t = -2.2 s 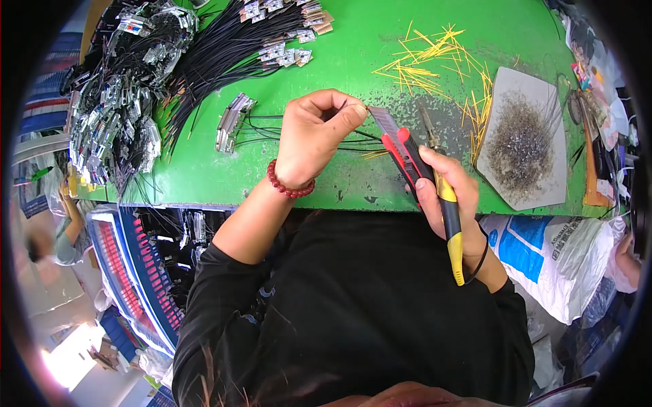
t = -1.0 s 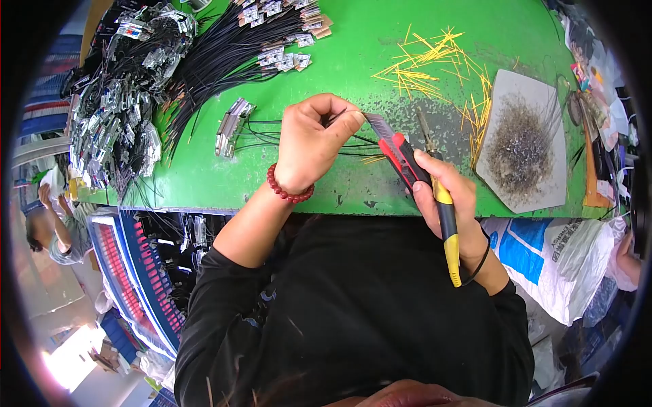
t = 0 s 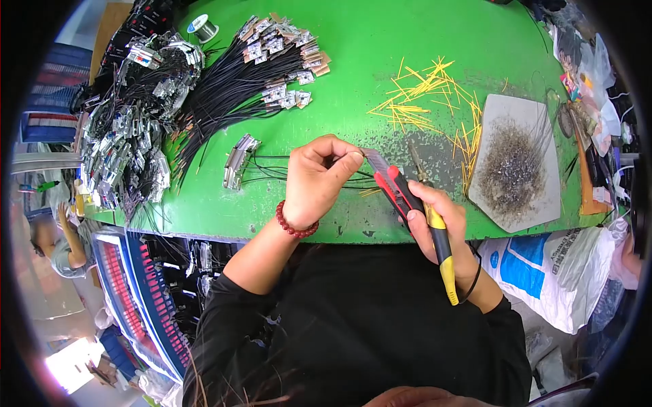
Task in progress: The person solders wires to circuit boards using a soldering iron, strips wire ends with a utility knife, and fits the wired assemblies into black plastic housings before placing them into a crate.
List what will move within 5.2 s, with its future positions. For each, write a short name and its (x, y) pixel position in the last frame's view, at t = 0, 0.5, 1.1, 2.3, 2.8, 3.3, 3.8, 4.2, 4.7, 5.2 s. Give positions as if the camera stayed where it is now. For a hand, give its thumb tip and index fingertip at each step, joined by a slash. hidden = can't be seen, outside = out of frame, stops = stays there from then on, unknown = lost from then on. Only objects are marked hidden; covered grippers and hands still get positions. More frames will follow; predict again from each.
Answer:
red and black utility knife: (396, 192) (394, 192) (392, 192) (390, 189) (389, 186) (546, 168) (555, 197) (568, 193) stops
yellow and black soldering iron: (435, 224) (432, 226) (431, 226) (427, 223) (428, 223) (553, 213) (561, 197) (429, 167) (422, 163) (409, 171)
thin black wire: (345, 154) (343, 154) (343, 152) (343, 149) (342, 147) (354, 151) (366, 153) (367, 157) (363, 152) (365, 161)
left hand: (360, 156)/(360, 159) (360, 154)/(357, 161) (359, 153)/(359, 160) (357, 150)/(357, 158) (357, 150)/(356, 157) (364, 152)/(360, 160) (383, 156)/(380, 165) (380, 162)/(377, 168) (378, 165)/(373, 164) (377, 170)/(370, 174)
right hand: (410, 212)/(412, 184) (407, 213)/(408, 183) (406, 211)/(406, 184) (405, 209)/(405, 181) (404, 209)/(402, 180) (550, 186)/(557, 172) (554, 167)/(562, 156) (389, 167)/(405, 130) (382, 164)/(403, 136) (380, 173)/(382, 161)

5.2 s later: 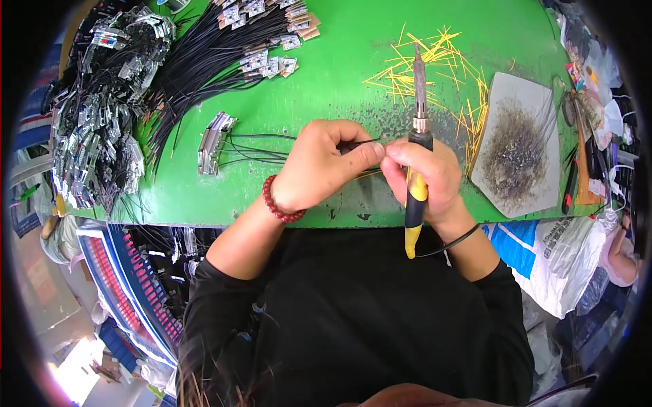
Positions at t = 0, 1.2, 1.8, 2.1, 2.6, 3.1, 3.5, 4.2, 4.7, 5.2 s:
yellow and black soldering iron: (420, 158) (432, 162) (436, 161) (434, 163) (442, 165) (451, 173) (453, 179) (456, 187) (453, 184) (445, 175)
thin black wire: (365, 141) (354, 139) (372, 147) (377, 155) (373, 153) (380, 158) (384, 167) (385, 173) (384, 171) (384, 157)
left hand: (379, 152)/(369, 155) (368, 146)/(363, 160) (382, 153)/(375, 157) (383, 158)/(377, 161) (382, 162)/(374, 171) (391, 167)/(389, 155) (391, 166)/(387, 165) (392, 166)/(387, 164) (387, 177)/(387, 140) (392, 167)/(388, 162)
right hand: (382, 156)/(390, 146) (389, 153)/(407, 119) (392, 159)/(413, 120) (396, 154)/(410, 124) (396, 162)/(415, 121) (410, 164)/(432, 136) (407, 176)/(434, 143) (406, 191)/(437, 158) (411, 175)/(436, 147) (409, 161)/(429, 137)

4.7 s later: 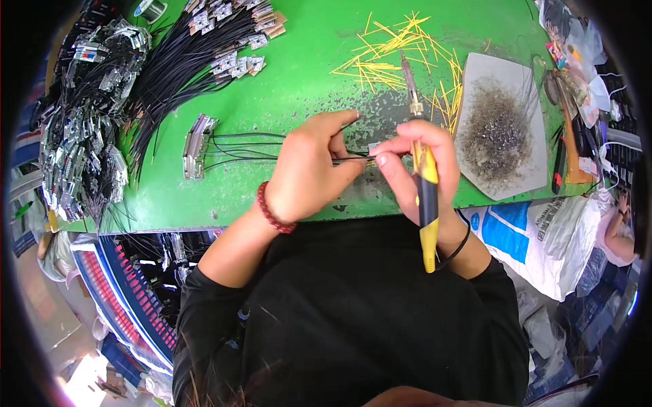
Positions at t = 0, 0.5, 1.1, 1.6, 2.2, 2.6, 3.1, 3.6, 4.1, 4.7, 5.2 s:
yellow and black soldering iron: (424, 164) (416, 156) (422, 160) (412, 160) (394, 157) (495, 183) (546, 184) (545, 182) (545, 182) (453, 200) (441, 195)
thin black wire: (351, 157) (350, 143) (342, 147) (344, 154) (364, 152) (366, 155) (370, 154) stops
left hand: (357, 163)/(354, 126) (359, 153)/(356, 148) (357, 150)/(351, 151) (356, 158)/(349, 157) (366, 155)/(364, 150) (365, 156)/(367, 153) (369, 155)/(370, 151) (369, 154)/(372, 148) (370, 152)/(370, 148) (367, 151)/(363, 149) (366, 151)/(363, 148)
right hand: (379, 158)/(401, 126) (377, 144)/(395, 117) (384, 151)/(396, 128) (402, 155)/(384, 146) (379, 159)/(374, 132) (499, 188)/(488, 146) (539, 162)/(542, 161) (540, 161)/(542, 160) (543, 167)/(543, 165) (439, 191)/(444, 183) (424, 187)/(432, 177)

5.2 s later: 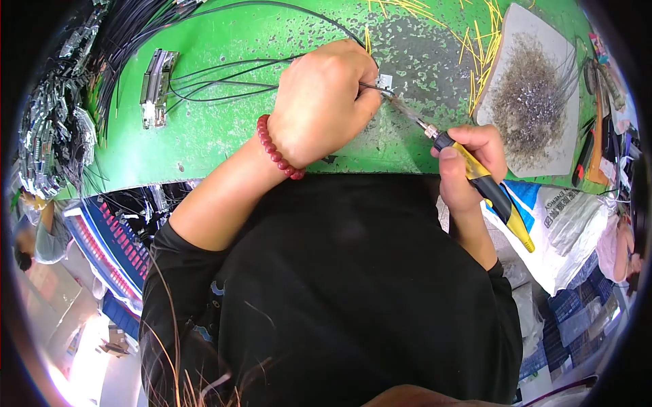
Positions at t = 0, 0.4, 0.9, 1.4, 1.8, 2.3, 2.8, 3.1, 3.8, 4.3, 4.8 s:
yellow and black soldering iron: (465, 163) (467, 165) (468, 167) (475, 164) (467, 159) (463, 156) (478, 165) (468, 145) (428, 117) (484, 148) (477, 162)
thin black wire: (372, 86) (371, 86) (372, 87) (377, 84) (379, 82) (385, 77) (386, 77) (385, 77) (377, 85) stops
left hand: (368, 88)/(365, 84) (369, 89)/(366, 84) (369, 91)/(365, 85) (367, 83)/(362, 76) (367, 78)/(361, 72) (371, 76)/(359, 70) (372, 77)/(360, 71) (371, 79)/(361, 71) (371, 85)/(362, 76) stops
right hand: (444, 147)/(454, 136) (446, 152)/(458, 138) (447, 156)/(460, 139) (454, 153)/(465, 138) (443, 149)/(455, 133) (440, 148)/(453, 131) (460, 156)/(474, 141) (437, 117)/(450, 86) (401, 96)/(400, 68) (463, 124)/(464, 83) (458, 146)/(471, 136)

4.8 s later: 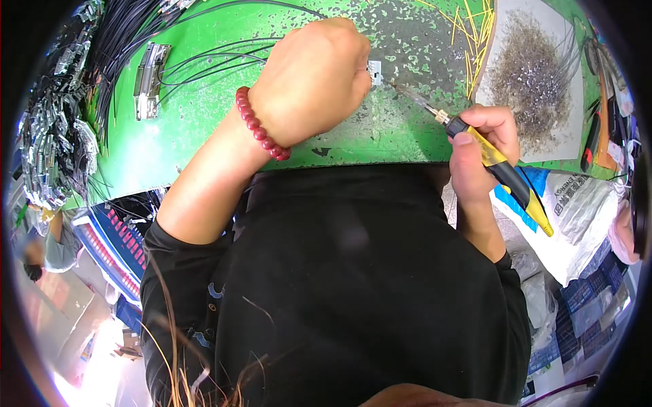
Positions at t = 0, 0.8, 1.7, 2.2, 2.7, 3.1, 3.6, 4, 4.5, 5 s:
thin black wire: (366, 69) (373, 75) (373, 75) (368, 72) (367, 69) (368, 71) (368, 72) (367, 74) (347, 62) (357, 72)
left hand: (355, 68)/(346, 65) (357, 68)/(347, 67) (355, 68)/(345, 66) (355, 68)/(347, 68) (357, 69)/(354, 63) (355, 68)/(351, 61) (358, 69)/(357, 62) (356, 73)/(364, 66) (350, 77)/(365, 72) (348, 82)/(370, 74)

